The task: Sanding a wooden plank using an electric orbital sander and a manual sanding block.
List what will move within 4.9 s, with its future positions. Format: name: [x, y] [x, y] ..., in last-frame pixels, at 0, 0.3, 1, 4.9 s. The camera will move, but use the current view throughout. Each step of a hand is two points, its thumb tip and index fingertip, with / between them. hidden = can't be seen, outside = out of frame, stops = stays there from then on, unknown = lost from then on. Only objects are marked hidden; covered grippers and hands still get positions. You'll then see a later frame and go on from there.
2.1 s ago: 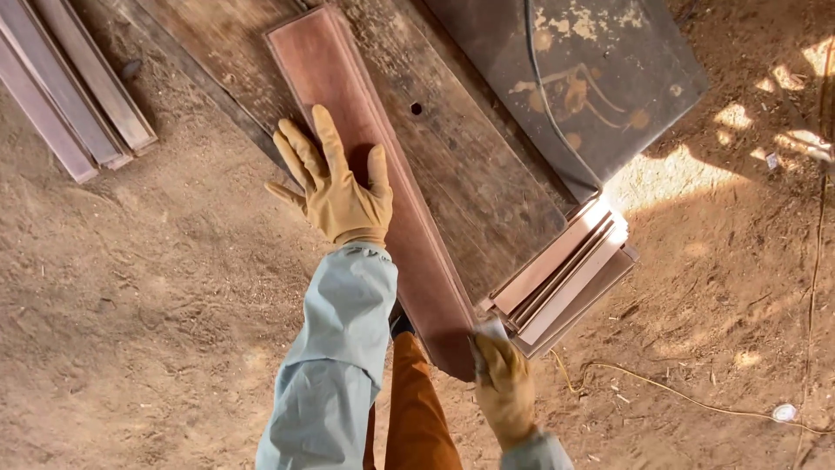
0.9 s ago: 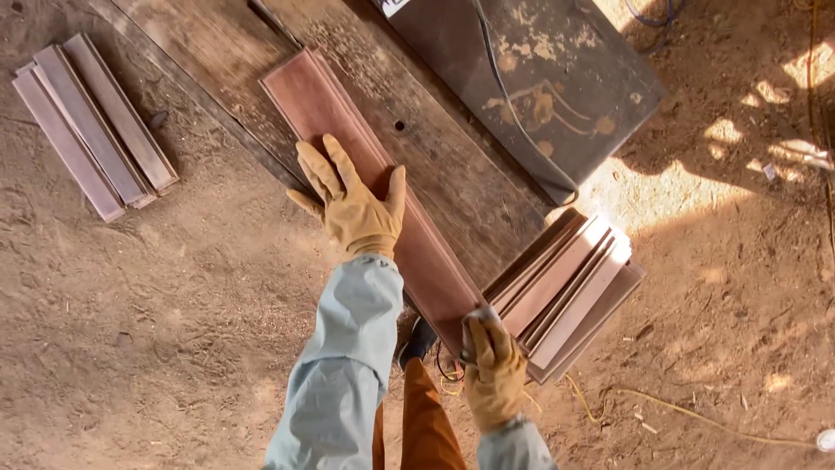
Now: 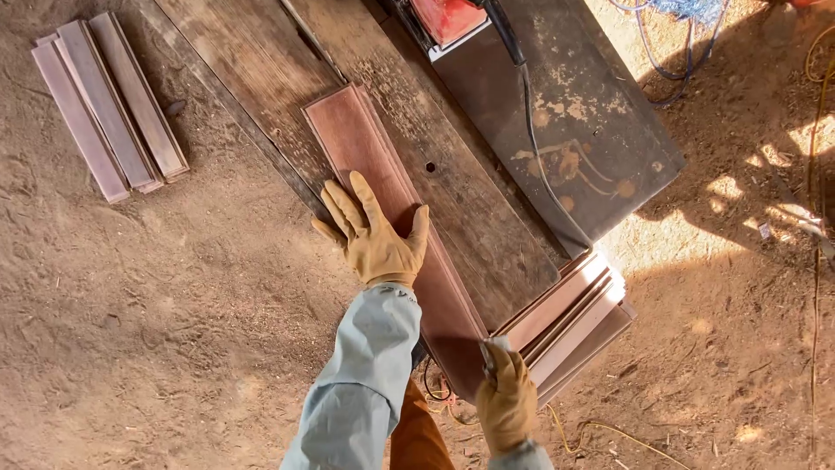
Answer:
long reddish wooden plank: [404, 244] [408, 250] [413, 258] [403, 282]
gray sanding block: [496, 352] [482, 326] [402, 126] hidden
left hand: [426, 207]/[353, 173] [425, 206]/[350, 172] [394, 217]/[361, 180] [385, 244]/[330, 211]
right hand: [499, 360]/[489, 341] [480, 346]/[474, 319] [399, 147]/[396, 130] unknown

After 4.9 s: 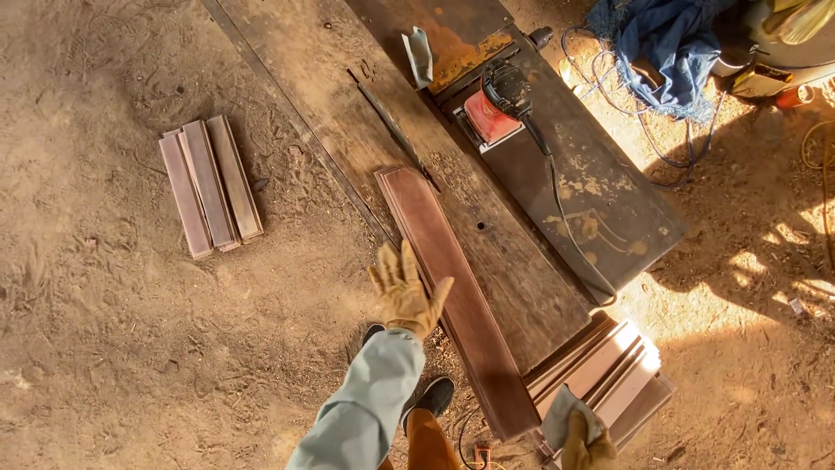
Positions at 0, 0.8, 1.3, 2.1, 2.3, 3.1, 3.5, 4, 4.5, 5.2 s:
long reddish wooden plank: [457, 303] [448, 268] [440, 251] [440, 249] [436, 247] [437, 240] [440, 234] [438, 239] [443, 237] [443, 250]
gray sanding block: hidden [561, 367] [478, 280] [471, 239] [442, 184] [443, 176] [516, 317] [508, 303] [454, 196] [502, 308]
left hand: [444, 271]/[402, 245] [434, 230]/[400, 205] [429, 225]/[404, 197] [432, 220]/[404, 189] [433, 223]/[406, 193] [431, 223]/[405, 195] [429, 213]/[401, 184] [429, 213]/[402, 186] [434, 218]/[406, 189] [444, 216]/[403, 192]

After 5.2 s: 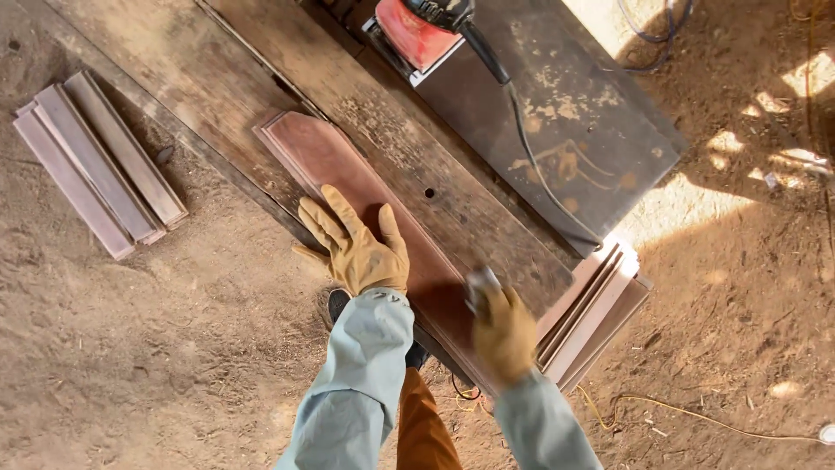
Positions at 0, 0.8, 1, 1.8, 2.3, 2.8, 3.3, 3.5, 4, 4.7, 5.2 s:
long reddish wooden plank: [395, 251] [384, 249] [384, 250] [384, 255] [383, 235] [413, 257] [408, 253] [420, 243] [409, 243] [419, 245] [422, 243]
gray sanding block: [483, 289] [505, 341] [470, 303] [515, 360] [489, 350] [434, 290] [439, 274] [511, 344] [500, 318] [499, 313] [545, 368]
left hand: [388, 205]/[325, 185] [391, 200]/[323, 183] [394, 202]/[322, 183] [399, 204]/[328, 183] [390, 213]/[339, 176] [370, 263]/[415, 187] [370, 260]/[418, 184] [378, 256]/[424, 179] stops
right hand: [488, 303]/[482, 284] [513, 354]/[510, 341] [467, 323]/[465, 302] [501, 376]/[494, 347] [473, 354]/[471, 339] [421, 308]/[436, 272] [423, 299]/[438, 252] [481, 328]/[513, 308] [486, 327]/[510, 302] [483, 316]/[501, 285] [531, 339]/[547, 343]

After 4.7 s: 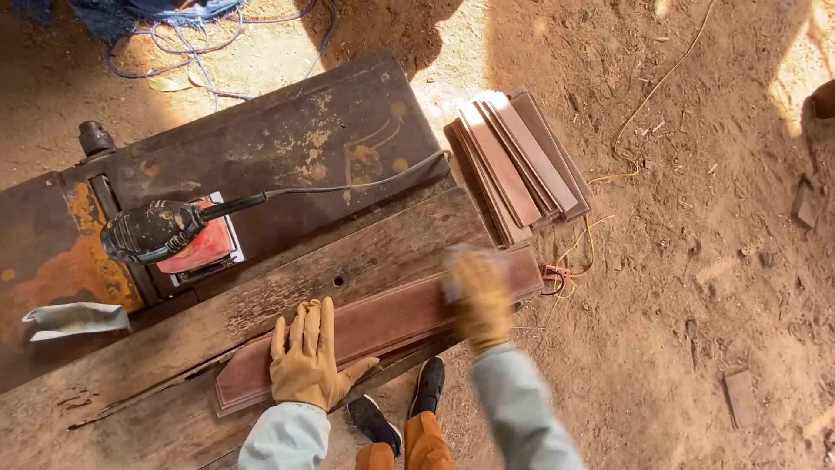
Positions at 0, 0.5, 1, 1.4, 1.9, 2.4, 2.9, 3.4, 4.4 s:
gray sanding block: [472, 270] [529, 254] [375, 315] [470, 296] [441, 314] [398, 339] [410, 342] [420, 334] [381, 333]
right hand: [471, 285]/[449, 260] [501, 255]/[509, 243] [405, 328]/[376, 297] [469, 311]/[462, 290] [445, 328]/[452, 302] [412, 346]/[378, 322] [407, 352]/[393, 342] [420, 350]/[400, 342] [401, 345]/[378, 321]

